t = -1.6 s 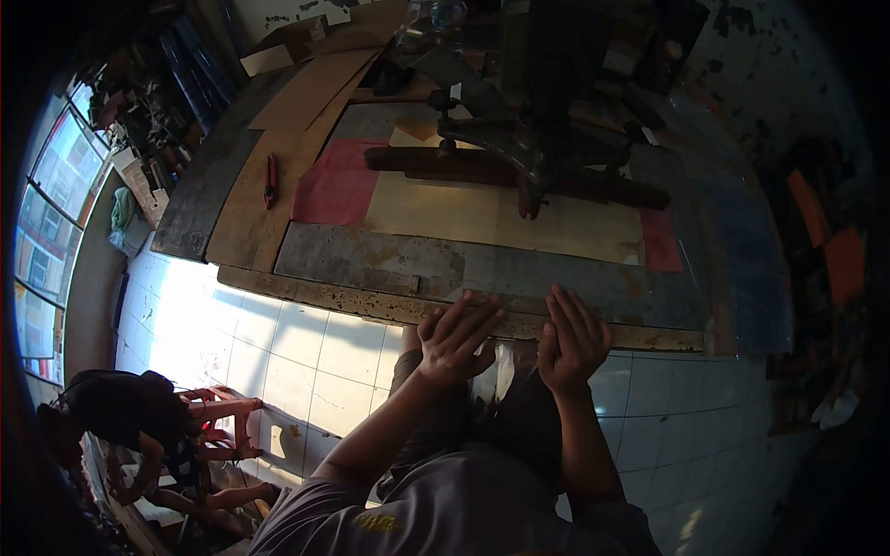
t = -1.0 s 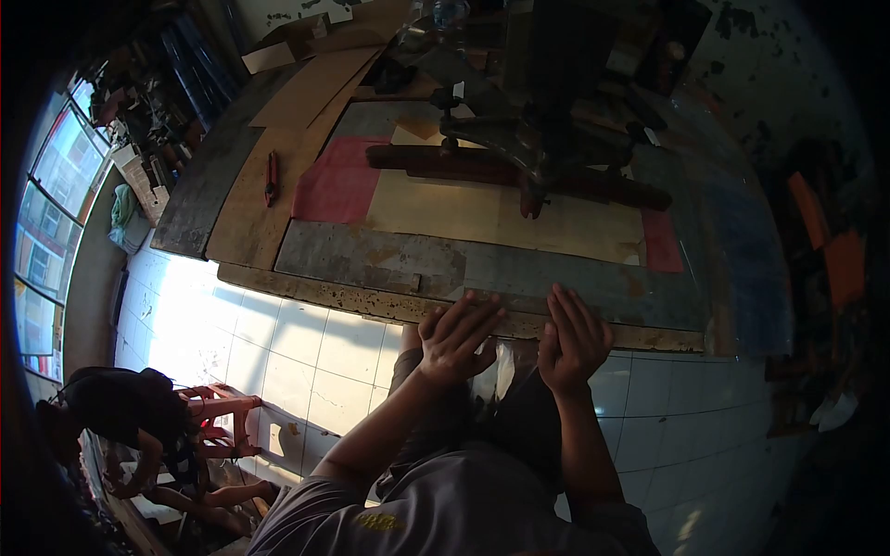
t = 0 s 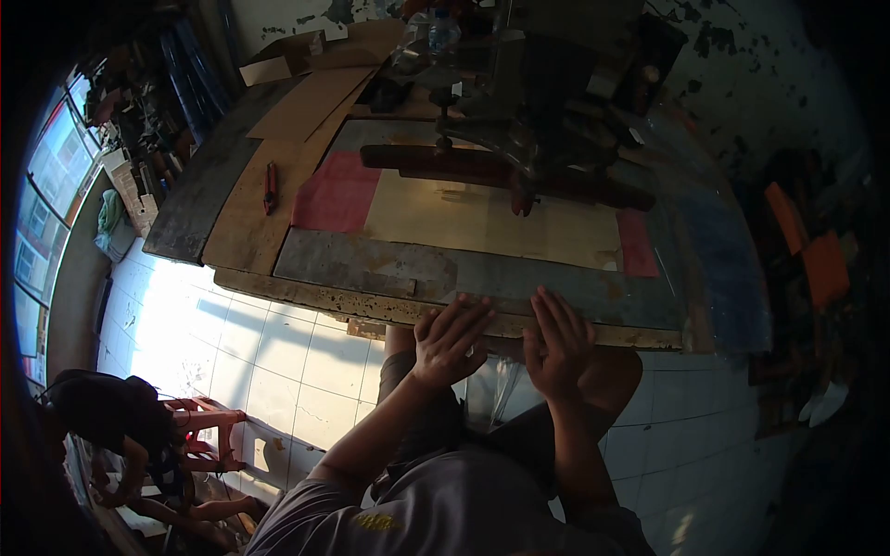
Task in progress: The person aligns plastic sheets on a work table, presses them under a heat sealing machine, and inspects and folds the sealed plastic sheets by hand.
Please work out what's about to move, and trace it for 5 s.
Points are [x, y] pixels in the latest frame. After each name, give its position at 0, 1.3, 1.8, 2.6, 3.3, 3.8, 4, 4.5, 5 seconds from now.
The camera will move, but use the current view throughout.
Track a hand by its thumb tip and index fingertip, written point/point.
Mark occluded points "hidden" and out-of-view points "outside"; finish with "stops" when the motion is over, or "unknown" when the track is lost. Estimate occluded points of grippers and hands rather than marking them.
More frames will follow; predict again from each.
clear plastic sheet: [491, 388] [502, 380] [517, 383] [534, 404] [531, 379] [525, 375] [531, 374] [534, 377] [519, 374]
left hand: [479, 338]/[489, 312] [500, 339]/[503, 318] [497, 352]/[490, 348] [467, 414]/[464, 396] [478, 379]/[471, 376] [478, 380]/[474, 385] [481, 384]/[486, 385] [485, 373]/[494, 383] [453, 350]/[464, 369]
right hand: [531, 329]/[540, 297] [487, 389]/[522, 359] [530, 405]/[538, 385] [533, 427]/[525, 396] [529, 400]/[529, 385] [527, 388]/[531, 381] [532, 386]/[536, 379] [523, 393]/[529, 370] [517, 415]/[524, 391]

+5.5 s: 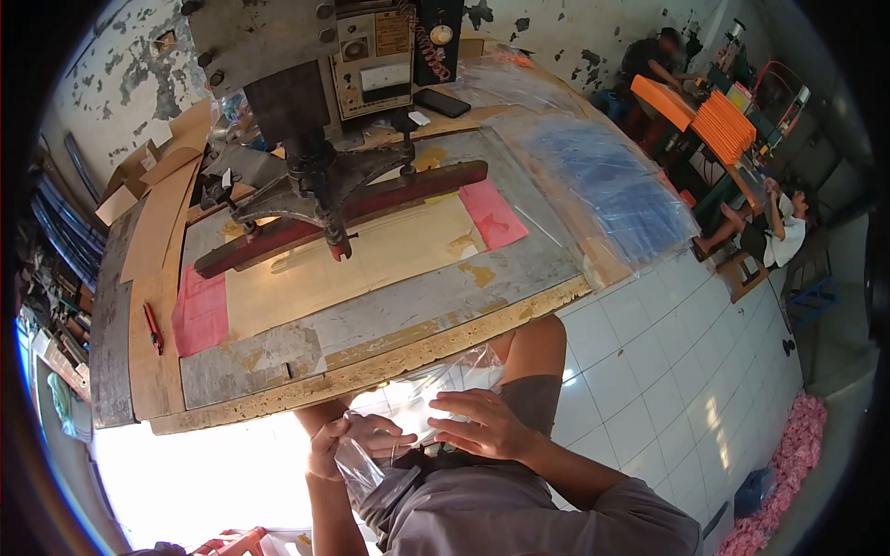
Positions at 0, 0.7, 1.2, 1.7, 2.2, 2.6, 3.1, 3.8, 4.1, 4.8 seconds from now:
clear plastic sheet: [419, 409] [417, 409] [418, 408] [425, 405] [437, 416] [454, 397] [453, 397] [453, 390] [449, 392] [417, 409]
left hand: [344, 415]/[383, 428] [330, 416]/[367, 426] [334, 425]/[357, 431] [361, 427]/[373, 430] [400, 427]/[413, 430] [432, 435]/[444, 428] [425, 434]/[435, 424] [424, 429]/[436, 424] [426, 431]/[437, 425] [423, 440]/[432, 433]
right hand: [442, 442]/[430, 423] [452, 431]/[430, 420] [458, 424]/[436, 415] [470, 417]/[450, 412] [470, 435]/[458, 408] [438, 446]/[425, 404] [434, 440]/[422, 407] [434, 433]/[424, 409] [432, 436]/[424, 414] [427, 439]/[417, 418]

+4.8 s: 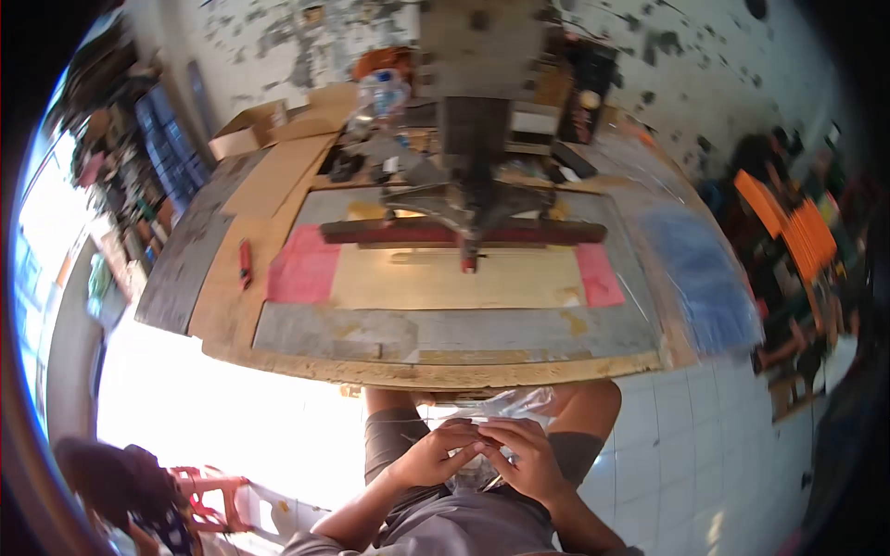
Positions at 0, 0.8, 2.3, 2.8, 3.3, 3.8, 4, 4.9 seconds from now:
clear plastic sheet: [487, 421] [488, 439] [470, 441] [475, 442] stops

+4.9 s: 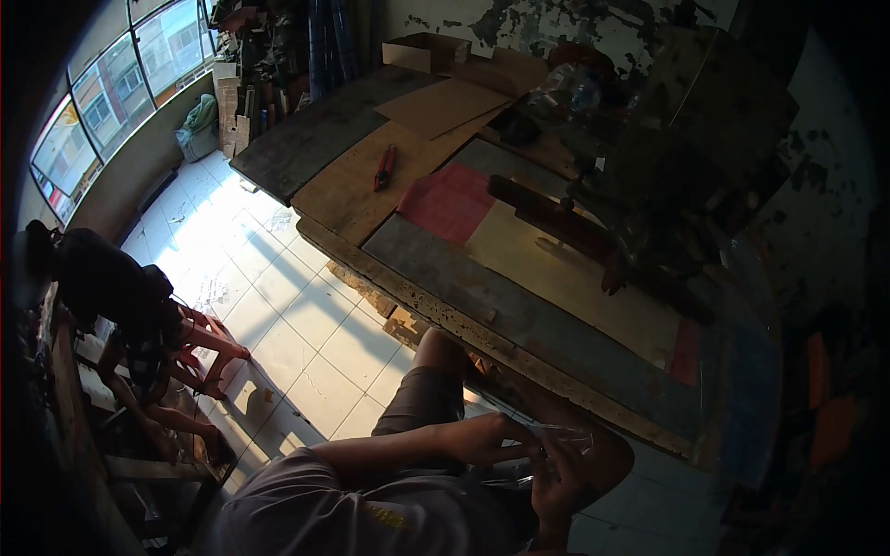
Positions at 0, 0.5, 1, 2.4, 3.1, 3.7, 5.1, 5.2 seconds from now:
clear plastic sheet: [534, 445] [534, 445] [529, 445] [511, 451] [509, 454] [504, 461] [523, 451] [533, 449]
left hand: [529, 454]/[539, 449] [529, 454]/[536, 450] [526, 455]/[535, 451] [512, 455]/[520, 452] [515, 455]/[529, 448] [518, 449]/[533, 443] [488, 415]/[500, 407] [489, 403]/[501, 395]
right hand: [532, 452]/[544, 440] [533, 453]/[543, 441] [532, 450]/[541, 440] [517, 449]/[530, 440] [519, 455]/[532, 444] [532, 449]/[546, 439] [646, 460]/[648, 450] [656, 448]/[655, 438]

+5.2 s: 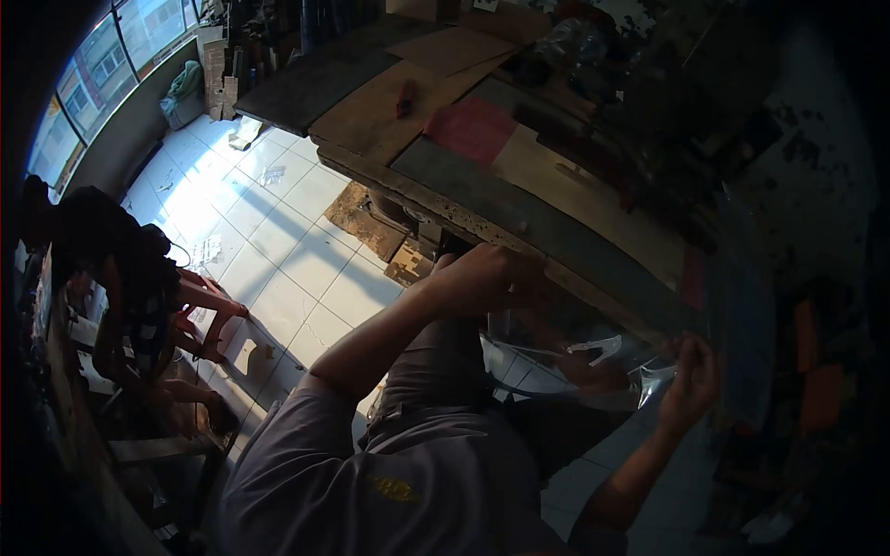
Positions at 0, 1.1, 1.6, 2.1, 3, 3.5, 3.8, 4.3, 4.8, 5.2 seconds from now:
clear plastic sheet: [580, 347] [585, 299] [585, 291] [594, 289] [590, 290] [586, 287] [585, 288] [588, 285] [582, 299] [582, 300]
left hand: [538, 300]/[548, 292] [547, 219]/[553, 201] [549, 221]/[556, 196] [545, 208]/[550, 192] [540, 204]/[549, 204] [551, 217]/[552, 192] [547, 212]/[550, 190] [547, 210]/[551, 191] [479, 85]/[468, 73] [452, 76]/[430, 65]
right hand: [689, 344]/[685, 338] [674, 281]/[667, 285] stops

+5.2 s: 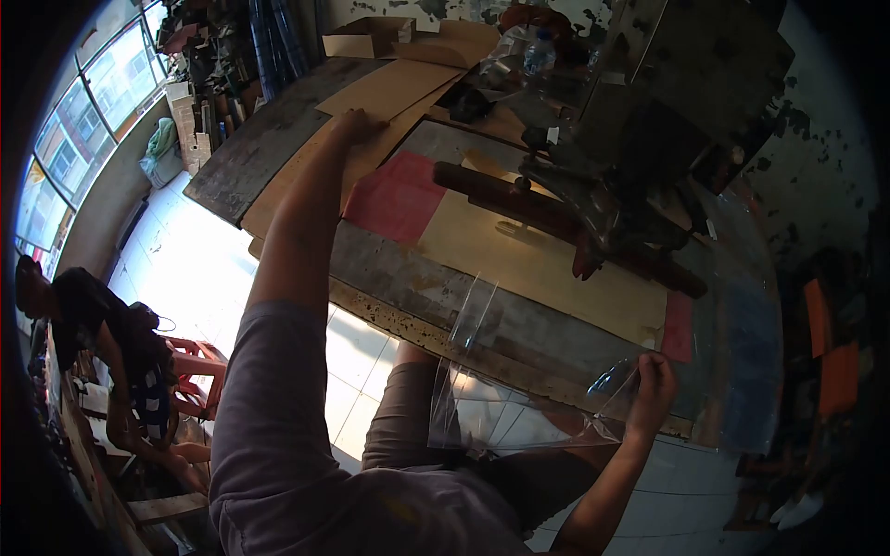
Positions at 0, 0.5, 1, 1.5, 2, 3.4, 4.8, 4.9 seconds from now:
flat brown cardboard sheet: [387, 90] [368, 71] [247, 149] [211, 203] stops
left hand: [386, 124]/[364, 116] [319, 101]/[319, 92] [235, 191]/[231, 183] [378, 282]/[374, 243] [484, 328]/[489, 291] [483, 326]/[492, 293] [477, 316]/[480, 298] [475, 313]/[483, 292]

